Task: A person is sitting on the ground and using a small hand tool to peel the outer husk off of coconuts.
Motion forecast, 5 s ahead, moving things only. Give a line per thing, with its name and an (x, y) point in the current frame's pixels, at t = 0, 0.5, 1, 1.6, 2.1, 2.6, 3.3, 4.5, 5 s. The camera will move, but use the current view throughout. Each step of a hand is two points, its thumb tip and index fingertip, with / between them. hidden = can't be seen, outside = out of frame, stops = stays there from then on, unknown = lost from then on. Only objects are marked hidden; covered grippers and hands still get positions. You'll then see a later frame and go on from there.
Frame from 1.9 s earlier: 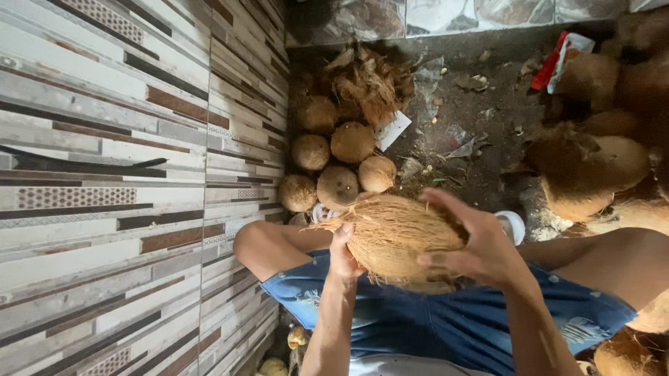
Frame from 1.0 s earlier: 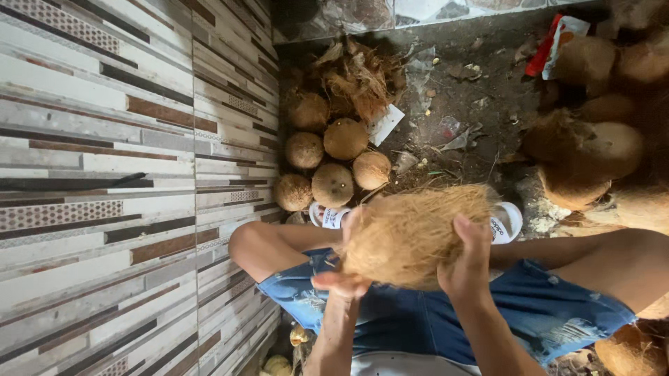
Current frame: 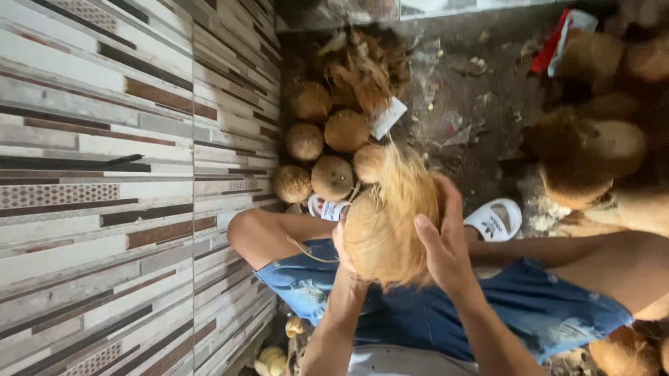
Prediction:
fibrous brown coconut: (391, 228) (408, 232) (410, 240) (415, 242) (415, 238) (419, 249) (434, 250) (428, 244) (426, 242)
left hand: (339, 230)/(384, 198) (332, 224)/(396, 194) (379, 230)/(393, 204) (390, 242)/(408, 210) (384, 222)/(406, 218) (397, 232)/(417, 215) (387, 208)/(433, 223) (398, 240)/(410, 226) (407, 238)/(417, 213)
right hand: (417, 220)/(432, 176) (425, 221)/(442, 182) (429, 212)/(428, 193) (453, 182)/(459, 225) (464, 195)/(452, 179) (477, 193)/(422, 213) (489, 171)/(456, 203) (503, 191)/(459, 194) (491, 185)/(463, 209)

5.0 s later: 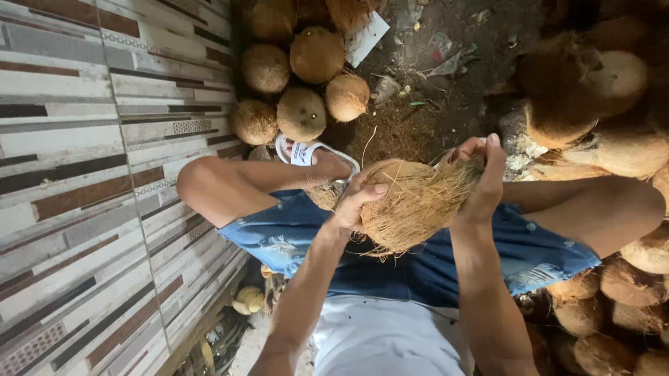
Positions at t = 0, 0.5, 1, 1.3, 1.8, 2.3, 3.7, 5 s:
fibrous brown coconut: (410, 203) (409, 201) (402, 204) (413, 186) (402, 190) (421, 181) (409, 187) (403, 193)
left hand: (389, 197)/(400, 166) (382, 196)/(384, 169) (369, 170)/(392, 164) (361, 198)/(390, 166) (372, 177)/(389, 171) (410, 235)/(388, 149) (395, 216)/(368, 166) (369, 227)/(356, 179)
right hand: (495, 141)/(457, 168) (493, 136)/(456, 152) (486, 146)/(447, 166) (493, 126)/(460, 123) (443, 144)/(454, 144) (492, 147)/(500, 154) (451, 146)/(453, 154) (435, 165)/(457, 192)

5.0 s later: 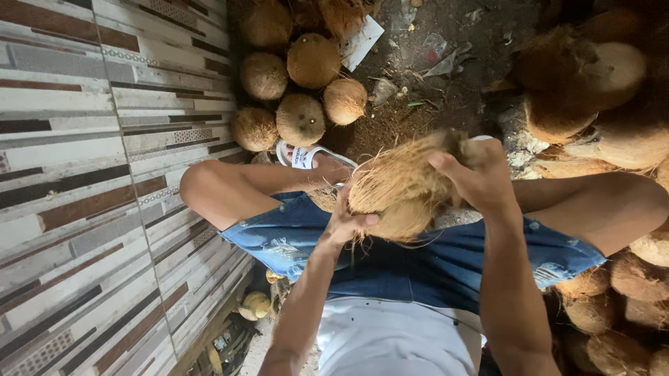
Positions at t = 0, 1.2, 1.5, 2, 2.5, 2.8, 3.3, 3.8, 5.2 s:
fibrous brown coconut: (402, 191) (409, 204) (420, 208) (421, 200) (417, 205) (415, 211) (404, 204) (418, 213) (371, 161)
tuft of coconut husk fibers: hidden hidden hidden hidden hidden (498, 168) (464, 178) (493, 153) (396, 45)
left hand: (371, 227)/(356, 179) (380, 208)/(393, 189) (386, 221)/(382, 192) (388, 214)/(400, 188) (392, 219)/(376, 184) (375, 220)/(401, 205) (366, 202)/(387, 195) (379, 217)/(392, 201) (367, 168)/(345, 167)
right hand: (432, 161)/(455, 188) (421, 209)/(436, 173) (496, 147)/(478, 186) (482, 182)/(508, 146) (543, 127)/(502, 168) (576, 134)/(528, 162) (422, 185)/(459, 137) (548, 108)/(528, 148) (368, 53)/(400, 34)

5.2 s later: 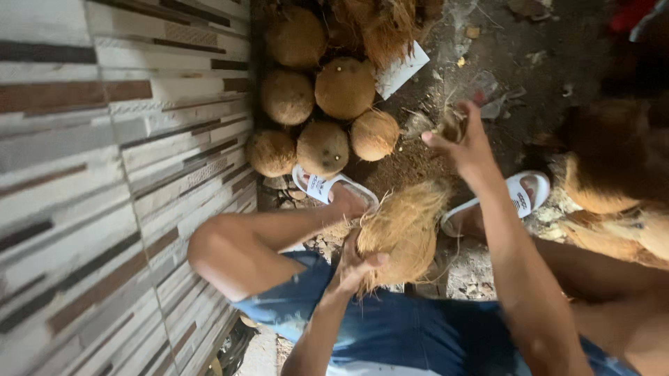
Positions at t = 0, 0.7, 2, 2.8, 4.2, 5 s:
fibrous brown coconut: (401, 238) (390, 225) (429, 292) (442, 297) (435, 297) (432, 296)
left hand: (401, 261)/(369, 227) (377, 245)/(350, 233) (419, 328)/(403, 254) (444, 334)/(398, 290) (441, 333)/(397, 282) (437, 329)/(392, 276)
right hand: (420, 135)/(458, 106) (431, 4)/(432, 13) (485, 274)/(497, 281) (520, 267)/(509, 263) (510, 282)/(499, 288) (491, 289)/(497, 304)

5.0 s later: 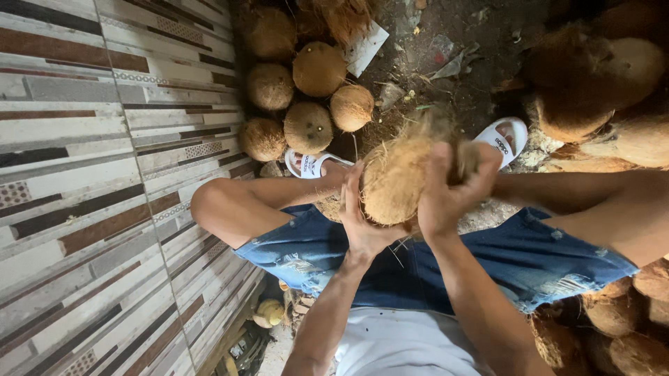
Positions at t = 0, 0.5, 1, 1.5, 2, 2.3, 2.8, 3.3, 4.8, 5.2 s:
fibrous brown coconut: (399, 180) (413, 193) (399, 212) (393, 201) (381, 196) (386, 199) stops
tuft of coconut husk fibers: (465, 162) (503, 155) (445, 155) (451, 186) (417, 144) (424, 152) (445, 154) (419, 153) (449, 198) (448, 220)
left hand: (416, 223)/(362, 171) (379, 263)/(351, 189) (368, 187)/(392, 179) (359, 188)/(373, 183) (351, 173)/(375, 169) (359, 179)/(373, 173) (361, 175)/(381, 175) (368, 179)/(381, 173) (378, 169)/(386, 167) (361, 177)/(377, 168)
right hand: (445, 152)/(452, 164) (446, 148)/(462, 157) (406, 160)/(421, 171) (434, 153)/(433, 193) (386, 150)/(404, 132) (390, 146)/(407, 159) (425, 140)/(432, 156) (442, 145)/(421, 162) (457, 169)/(427, 206) (455, 186)/(427, 210)

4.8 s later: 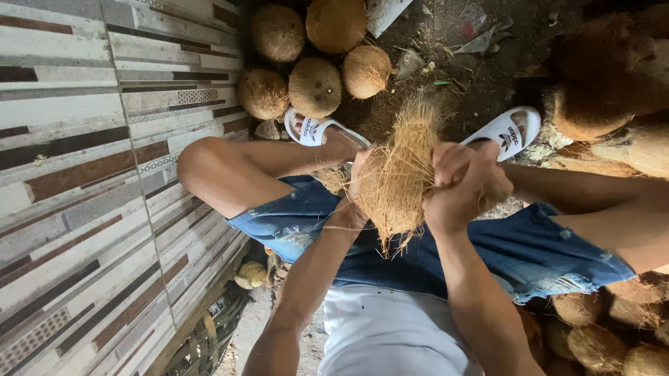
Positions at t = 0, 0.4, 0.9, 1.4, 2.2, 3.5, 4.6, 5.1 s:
fibrous brown coconut: (397, 180) (400, 181) (405, 174) (403, 168) (426, 171) (430, 171) (427, 171) (423, 167)
tuft of coconut husk fibers: (483, 188) (478, 211) (505, 132) (515, 168) (529, 139) (502, 201) (468, 223) (515, 187)
left hand: (387, 145)/(394, 143) (370, 150)/(387, 143) (356, 145)/(409, 149) (373, 146)/(408, 145) (383, 147)/(410, 144) (459, 156)/(413, 145) (432, 132)/(423, 127) (427, 123)/(403, 126)
right hand: (500, 158)/(454, 194) (494, 177)/(455, 198) (489, 127)/(458, 136) (507, 137)/(480, 167) (521, 130)/(488, 142) (440, 172)/(456, 157) (431, 205)/(427, 211) (499, 155)/(471, 196)

